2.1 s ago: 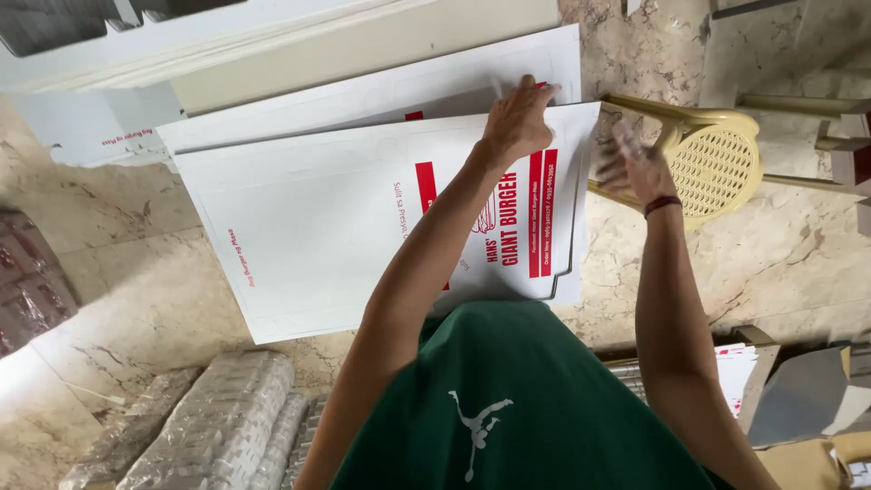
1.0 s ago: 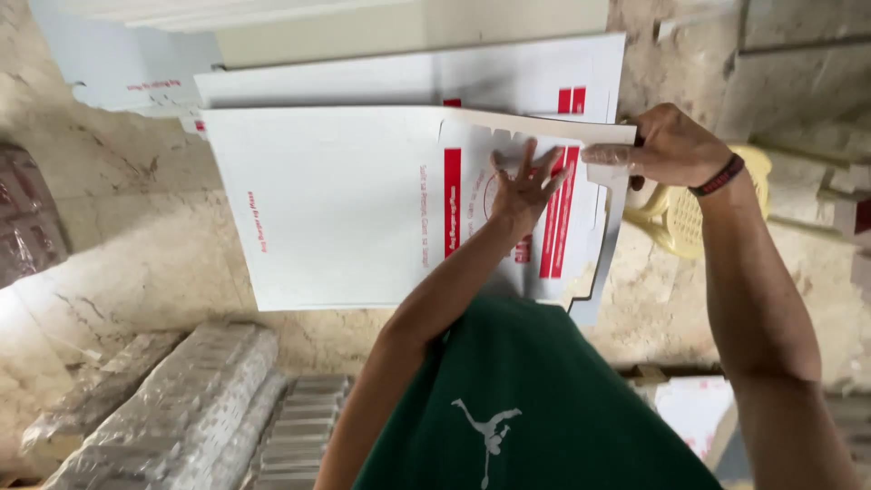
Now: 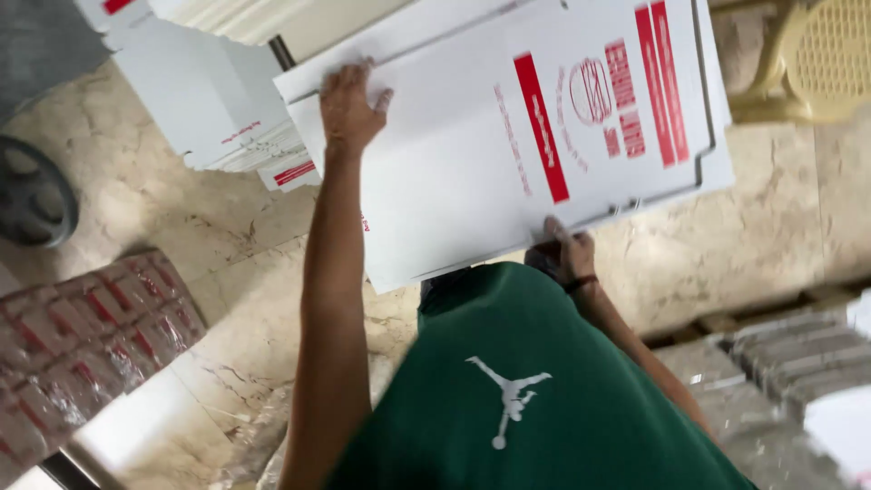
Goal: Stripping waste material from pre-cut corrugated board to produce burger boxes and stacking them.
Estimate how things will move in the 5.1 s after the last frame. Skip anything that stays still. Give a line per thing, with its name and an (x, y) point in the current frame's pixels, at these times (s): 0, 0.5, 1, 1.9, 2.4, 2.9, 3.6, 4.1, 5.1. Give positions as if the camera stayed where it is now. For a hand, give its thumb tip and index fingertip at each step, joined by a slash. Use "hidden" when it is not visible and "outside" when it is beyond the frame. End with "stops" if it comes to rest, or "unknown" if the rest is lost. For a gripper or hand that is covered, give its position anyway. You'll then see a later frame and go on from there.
bunch of white die-cut burger box sheets with red print: (510, 136) (488, 136) (492, 126) (497, 127) (508, 126) (487, 168) (477, 166) (478, 142) (479, 167)
left hand: (389, 89)/(370, 60) (451, 191)/(457, 147) (527, 210)/(562, 170) (502, 199)/(563, 185) (503, 204)/(537, 169) (429, 256)/(466, 213) (386, 254)/(431, 228) (391, 222)/(434, 215) (355, 218)/(386, 149)
right hand: (551, 217)/(551, 235) (534, 224)/(539, 219) (547, 209)/(533, 229) (544, 201)/(537, 236) (539, 211)/(529, 245) (489, 268)/(488, 261) (391, 288)/(391, 304) (388, 276)/(383, 287) (383, 299)/(387, 283)

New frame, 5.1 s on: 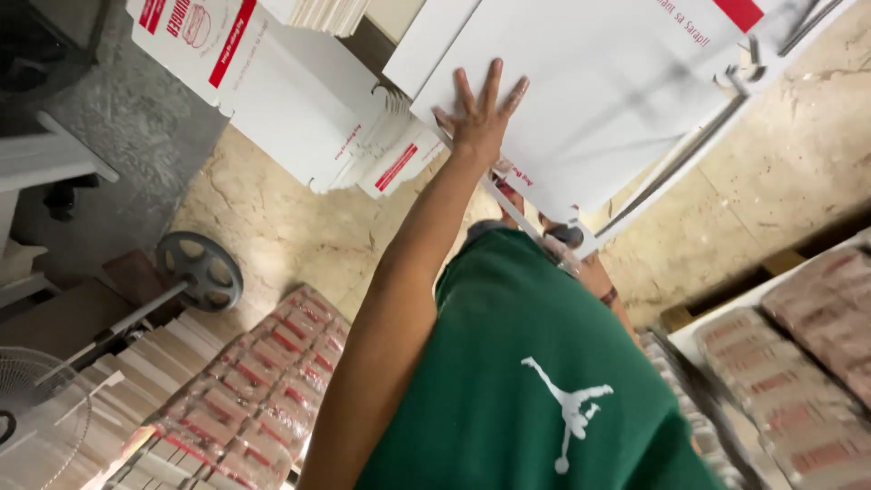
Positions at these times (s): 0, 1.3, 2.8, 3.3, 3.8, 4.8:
bunch of white die-cut burger box sheets with red print: (640, 61) (814, 131) outside outside (650, 5) outside
left hand: (509, 177)/(525, 90) outside outside (467, 162)/(422, 135) (432, 75)/(423, 86) (454, 184)/(409, 242)
right hand: (563, 251)/(558, 236) outside unknown

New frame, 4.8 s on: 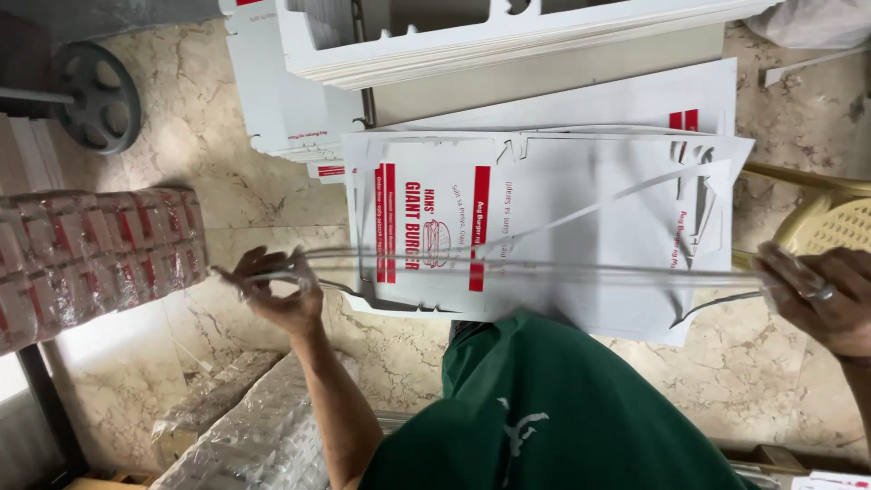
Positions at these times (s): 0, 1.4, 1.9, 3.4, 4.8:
bunch of white die-cut burger box sheets with red print: (531, 245) (528, 223) (519, 226) (523, 227) (473, 247)
left hand: (293, 250)/(214, 274) (388, 150)/(387, 134) (501, 168)/(513, 133) (330, 195)/(331, 171) (349, 260)/(355, 261)
right hand: (756, 262)/(764, 248) (699, 140)/(692, 144) (685, 201)/(677, 197) (705, 209)/(732, 165) (441, 274)/(431, 264)

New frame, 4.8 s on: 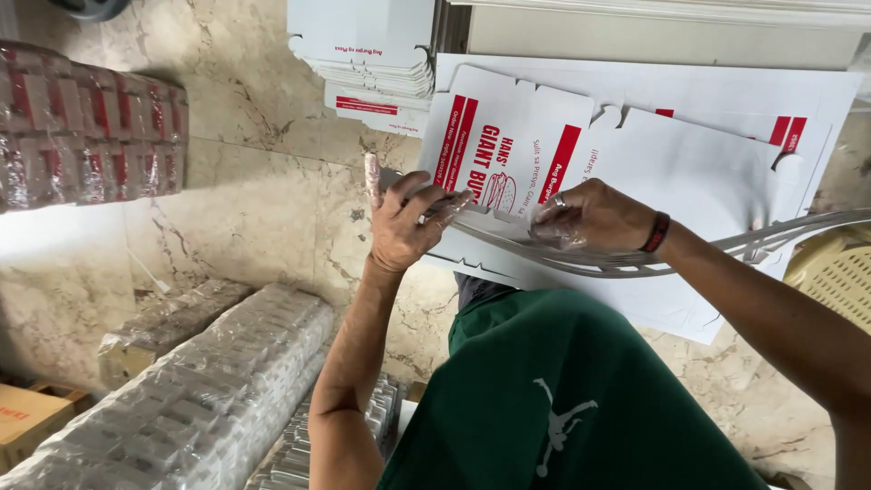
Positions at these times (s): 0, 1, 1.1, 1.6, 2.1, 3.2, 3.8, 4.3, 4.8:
bunch of white die-cut burger box sheets with red print: (599, 211) (573, 205) (574, 206) (581, 201) (577, 203) (585, 190) (607, 189) (589, 194) (585, 194)
left hand: (457, 197)/(464, 199) (467, 202)/(463, 210) (464, 198)/(459, 207) (461, 185)/(472, 182) (465, 152)/(480, 154) (487, 123)/(484, 118) (457, 94)/(458, 74) (465, 78)/(468, 50) (464, 76)/(461, 57)
right hand: (537, 234)/(524, 222) (549, 179)/(549, 182) (550, 185)/(550, 188) (570, 191)/(569, 194) (555, 176)/(558, 191) (678, 196)/(683, 143) (824, 164)/(835, 147) (761, 156)/(787, 141) (762, 152)/(788, 150)

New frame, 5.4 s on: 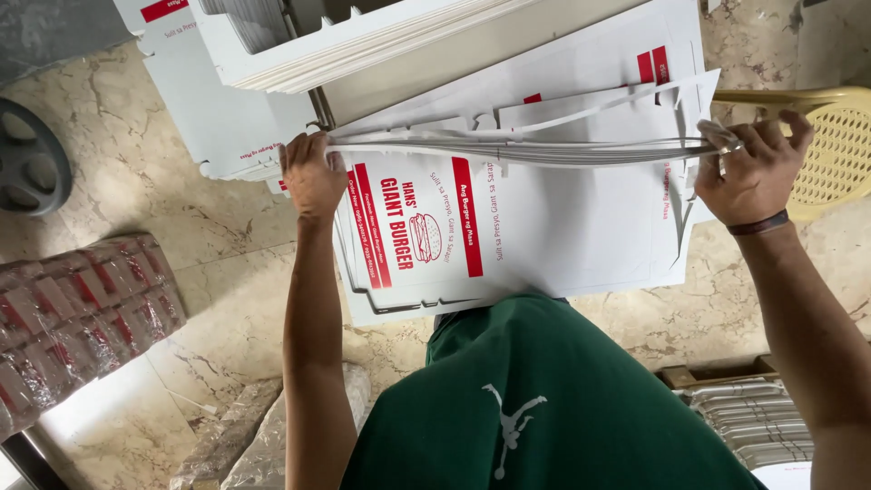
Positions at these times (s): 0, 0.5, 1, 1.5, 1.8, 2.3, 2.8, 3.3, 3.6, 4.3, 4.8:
bunch of white die-cut burger box sheets with red print: (506, 204) (505, 222) (505, 217) (506, 210) (506, 214) (488, 215) (501, 203) (500, 198) (487, 200) (498, 192) (500, 198)
left hand: (329, 151)/(331, 142) (327, 212)/(339, 200) (358, 221)/(358, 218) (353, 238)/(360, 233) (356, 236)/(359, 239) (322, 195)/(320, 187) (339, 151)/(323, 126) (342, 167)/(284, 140) (363, 281)/(345, 283) (356, 276)/(319, 267) (639, 248)/(669, 202)
right hand: (721, 138)/(701, 125) (694, 192)/(674, 195) (660, 214)/(638, 198) (659, 231)/(648, 232) (655, 223)/(627, 218) (679, 178)/(682, 173) (675, 97)/(698, 55) (690, 218)/(712, 221) (668, 247)/(673, 247) (691, 236)/(680, 240) (667, 237)/(695, 257)

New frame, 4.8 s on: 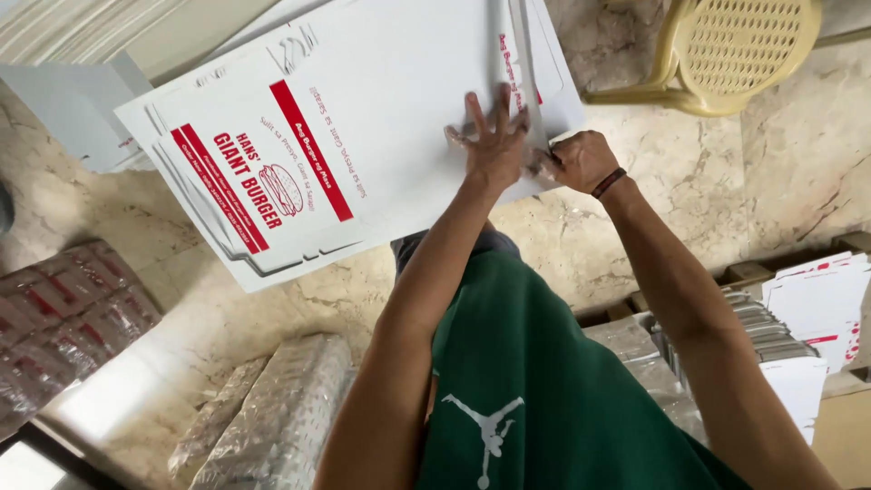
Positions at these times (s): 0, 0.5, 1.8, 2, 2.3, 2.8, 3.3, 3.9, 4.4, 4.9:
bunch of white die-cut burger box sheets with red print: (347, 136) (349, 138) (373, 140) (377, 140) (370, 147) (362, 142) (368, 136) (367, 132) (370, 126) (351, 141)
left hand: (505, 166)/(528, 110) (525, 166)/(528, 104) (446, 176)/(448, 129) (369, 226)/(360, 164) (385, 221)/(358, 154) (369, 216)/(359, 144) (372, 206)/(366, 144) (190, 120)/(167, 96) (170, 136)/(101, 103) (208, 229)/(209, 229)
right hand: (539, 150)/(571, 167) (540, 160)/(524, 186) (563, 163)/(544, 188) (492, 214)/(478, 217) (397, 217)/(390, 239) (385, 214)/(375, 243) (406, 227)/(401, 221) (555, 140)/(590, 133) (553, 150)/(573, 132) unknown

